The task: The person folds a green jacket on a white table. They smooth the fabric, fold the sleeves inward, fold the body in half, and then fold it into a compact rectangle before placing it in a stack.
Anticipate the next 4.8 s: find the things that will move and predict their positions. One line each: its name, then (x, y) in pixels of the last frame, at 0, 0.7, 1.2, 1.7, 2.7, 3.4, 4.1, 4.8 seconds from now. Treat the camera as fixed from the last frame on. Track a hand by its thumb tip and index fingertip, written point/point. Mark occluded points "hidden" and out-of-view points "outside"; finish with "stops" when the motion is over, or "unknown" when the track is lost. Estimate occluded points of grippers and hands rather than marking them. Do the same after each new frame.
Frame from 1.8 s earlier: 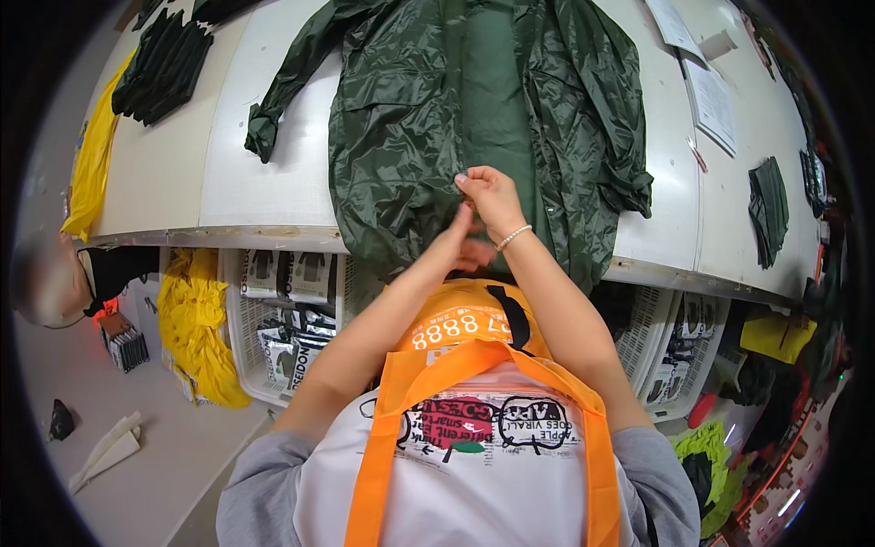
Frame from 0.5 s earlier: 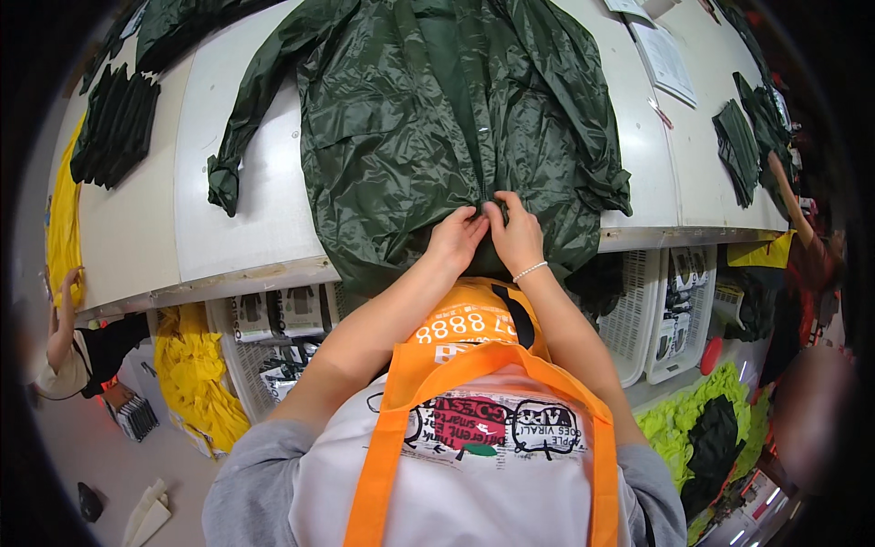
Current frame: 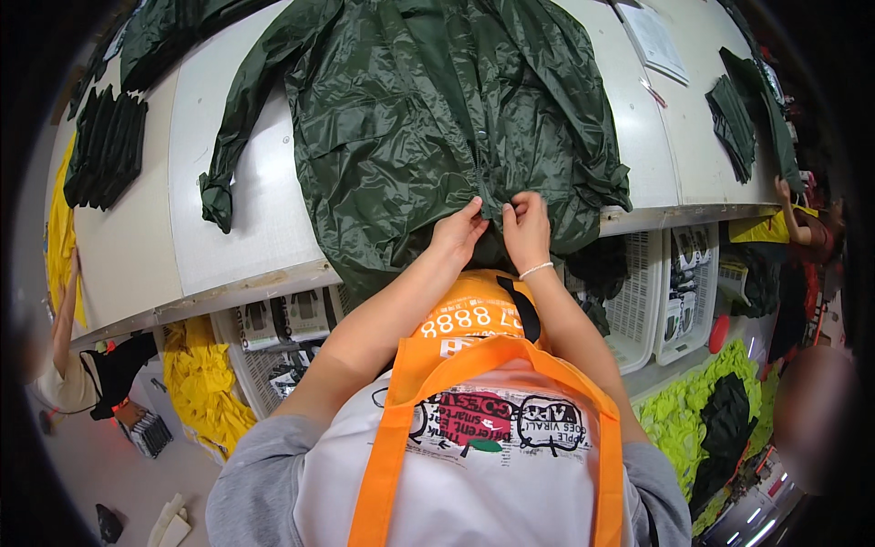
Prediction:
dark green rain jacket: (458, 116) (457, 122) (453, 125) (453, 127) (437, 120) (437, 117) (444, 91) (431, 50)
left hand: (477, 197)/(477, 200) (477, 198)/(479, 206) (465, 203)/(472, 207) (464, 203)/(466, 206) (469, 241)/(470, 244) (492, 290)/(479, 310) (206, 140)/(192, 149) outside
right hand: (510, 202)/(516, 203) (480, 215)/(482, 224) (485, 214)/(486, 217) (481, 214)/(484, 219) (485, 163)/(474, 158) outside (631, 64)/(632, 64) outside

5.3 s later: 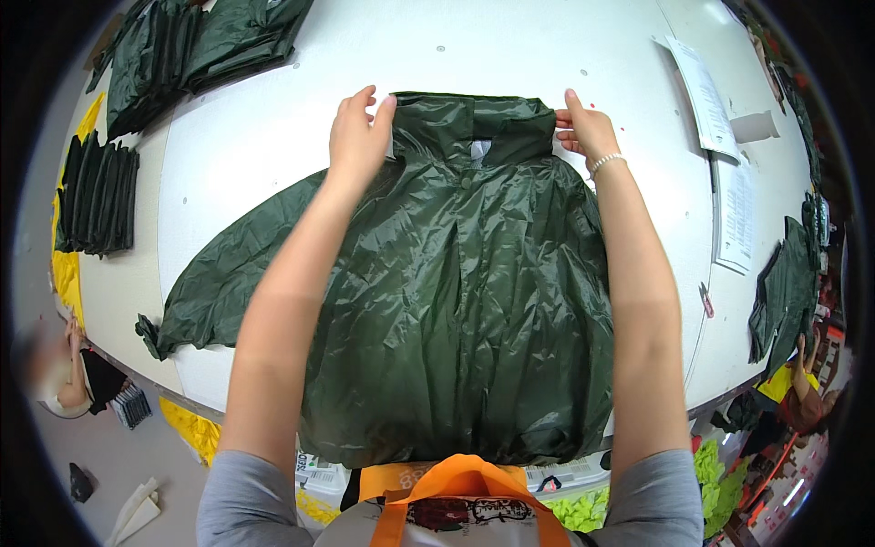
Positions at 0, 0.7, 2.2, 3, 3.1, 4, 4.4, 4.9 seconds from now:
dark green rain jacket: (462, 294) (459, 291) (454, 319) (448, 318) (448, 319) (470, 328) (472, 310) (472, 298)
left hand: (392, 101)/(374, 93) (428, 144)/(413, 142) (450, 195)/(439, 202) (444, 305)/(435, 320) (440, 307)/(435, 317) (340, 334)/(300, 306) (456, 291)/(433, 295) (472, 285)/(460, 302)
right hand: (560, 99)/(554, 119) (499, 118)/(516, 120) (452, 223)/(476, 194) (443, 327)/(450, 315) (441, 322)/(449, 312) (597, 327)/(631, 302) (458, 324)/(477, 305) (487, 300)/(489, 291)

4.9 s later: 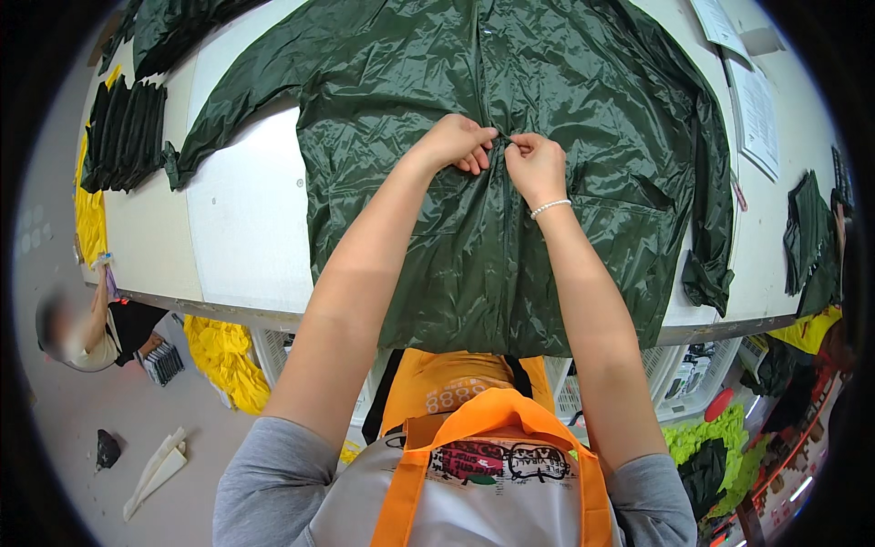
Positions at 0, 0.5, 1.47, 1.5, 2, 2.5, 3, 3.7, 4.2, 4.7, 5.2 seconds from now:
dark green rain jacket: (495, 134) (487, 132) (489, 138) (498, 141) (502, 151) (491, 145) (487, 155) (497, 132) (502, 121) (505, 111) (491, 126)
left hand: (496, 130)/(486, 151) (490, 128)/(479, 145) (485, 149)/(475, 144) (485, 162)/(470, 152) (492, 260)/(479, 277) (489, 255)/(483, 275) (404, 311)/(390, 280) (432, 238)/(419, 227) (496, 275)/(481, 289) (486, 270)/(469, 269) (482, 289)/(478, 248)
right hand: (512, 145)/(514, 141) (504, 146)/(505, 142) (494, 142)/(501, 142) (495, 145)/(503, 143) (502, 283)/(515, 267) (487, 272)/(492, 261) (569, 296)/(584, 270) (536, 254)/(555, 247) (503, 288)/(505, 283) (484, 294)/(492, 291) (750, 175)/(752, 166)

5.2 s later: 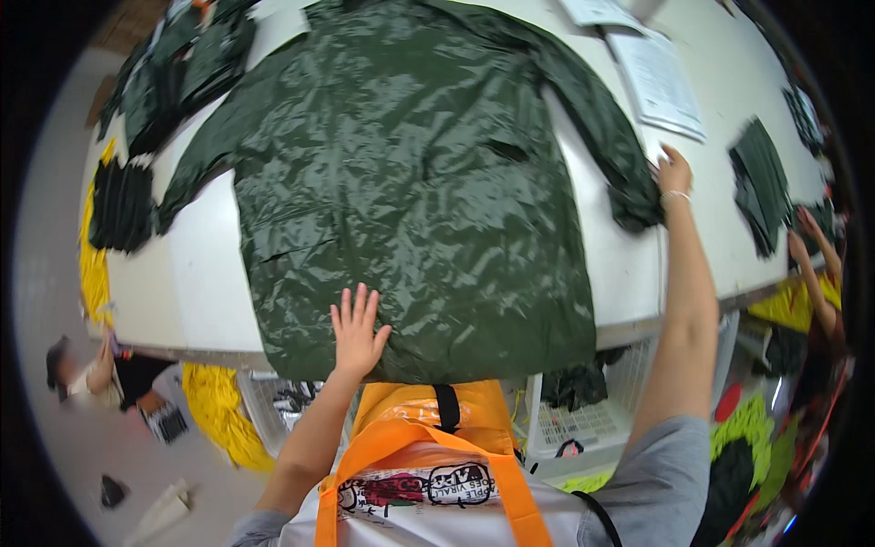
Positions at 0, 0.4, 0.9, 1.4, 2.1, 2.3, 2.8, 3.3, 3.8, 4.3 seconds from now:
dark green rain jacket: (396, 185) (396, 185) (375, 189) (326, 173) (326, 173) (323, 171) (358, 175) (355, 181) (324, 174) (369, 174)
small pink thread snips: hidden (672, 112) (347, 250) (356, 181) (346, 175) (352, 169) (352, 186) (346, 231) (340, 219) (309, 259)
left hand: (387, 327)/(375, 293) (400, 346)/(395, 312) (279, 252)/(274, 250) (198, 227)/(180, 220) (233, 245)/(219, 227) (318, 233)/(323, 219) (340, 224)/(341, 222) (334, 218)/(336, 218) (299, 229)/(299, 228) (180, 254)/(175, 258)
right hand: (660, 156)/(662, 145) (668, 117)/(673, 124) (361, 242)/(345, 235) (358, 195)/(369, 203) (350, 180)/(355, 183) (350, 178)/(355, 181) (349, 196)/(350, 197) (348, 233)/(361, 230) (343, 219)/(358, 216) (314, 260)/(323, 257)

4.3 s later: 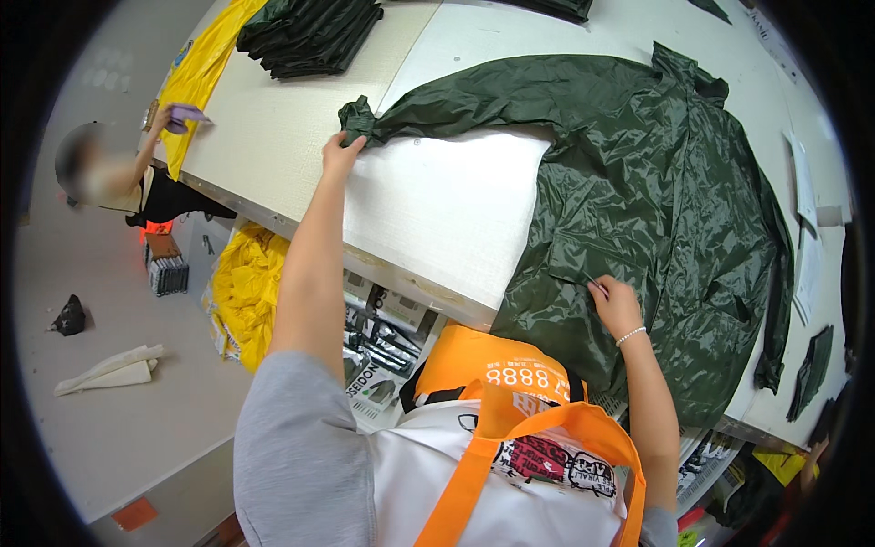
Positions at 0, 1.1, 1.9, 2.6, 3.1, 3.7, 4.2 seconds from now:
dark green rain jacket: (656, 232) (641, 271) (653, 278) (654, 270) stops
small pink thread snips: (597, 286) (592, 283) (595, 291) (583, 289) (575, 279) (558, 279) (560, 281)
left hand: (360, 137)/(344, 136) (535, 260)/(535, 258) (559, 276)/(561, 270) (549, 246)/(552, 246) (549, 254)/(550, 250) (540, 251)/(542, 253) (537, 258)/(540, 259)
right hand: (592, 285)/(595, 284) (558, 280)/(568, 268) (576, 282)/(586, 278) (569, 288)/(584, 280) (565, 279)/(578, 272) (547, 279)/(560, 276) (547, 282)/(557, 278)

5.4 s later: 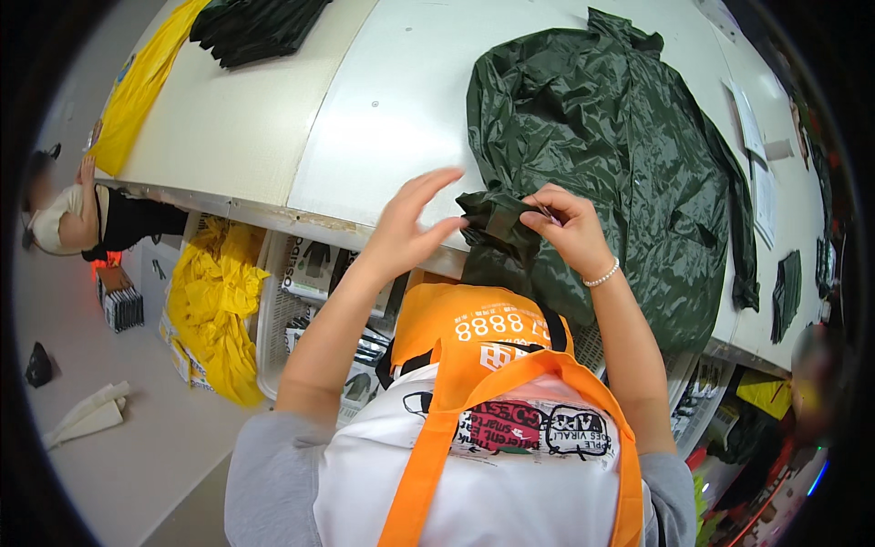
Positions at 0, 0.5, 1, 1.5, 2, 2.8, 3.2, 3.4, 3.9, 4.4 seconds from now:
dark green rain jacket: (622, 178) (626, 176) (628, 178) (625, 179) (628, 176) (624, 187) (614, 188) (620, 196) (617, 204) (617, 204)
small pink thread snips: (547, 213) (564, 190) (546, 228) (628, 206) (593, 235) (540, 245) (509, 257) (518, 262) (666, 301) (698, 233)
left hand: (463, 218)/(458, 186) (505, 168)/(495, 160) (460, 121)/(457, 125) (531, 213)/(528, 162) (513, 208)/(504, 202) (487, 235)/(480, 240) (452, 248)/(445, 250) (398, 248)/(394, 246) (621, 299)/(624, 253) unknown
right hand: (521, 220)/(526, 208) (537, 222)/(547, 190) (500, 235)/(520, 219) (608, 186)/(616, 183) (569, 218)/(575, 202) (533, 251)/(545, 243) (486, 268)/(506, 253) (502, 268)/(520, 260) (669, 305)/(670, 292) (695, 236)/(696, 227)

